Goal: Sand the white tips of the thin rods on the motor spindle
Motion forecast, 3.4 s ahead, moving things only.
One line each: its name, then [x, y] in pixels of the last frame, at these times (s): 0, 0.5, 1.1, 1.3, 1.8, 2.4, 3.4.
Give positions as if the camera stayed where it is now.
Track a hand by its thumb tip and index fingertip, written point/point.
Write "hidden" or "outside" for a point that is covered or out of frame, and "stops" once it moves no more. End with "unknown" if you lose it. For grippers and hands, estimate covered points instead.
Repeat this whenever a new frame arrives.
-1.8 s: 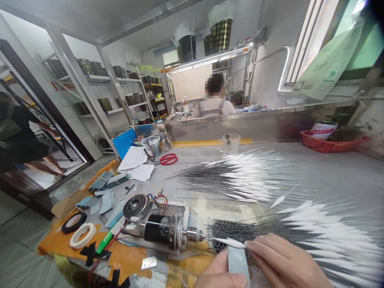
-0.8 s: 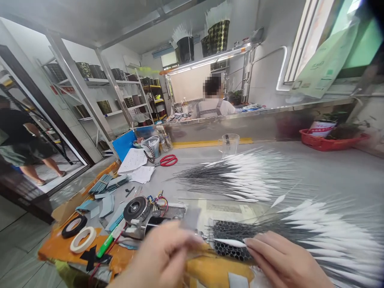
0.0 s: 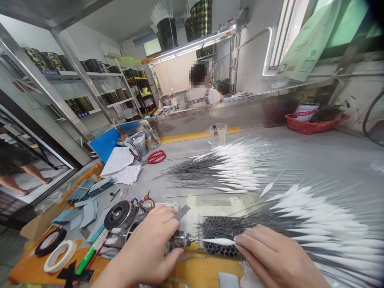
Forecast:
blue-grey sandpaper strip: [182, 213] [181, 209] [221, 218] stops
left hand: [177, 249]/[176, 241] [174, 244]/[174, 241] [227, 247]/[216, 245] [228, 249]/[214, 248] [230, 248]/[214, 250] [229, 249]/[220, 248] [228, 247]/[214, 250]
right hand: [247, 247]/[238, 249] [244, 246]/[233, 243] [244, 244]/[236, 249] stops

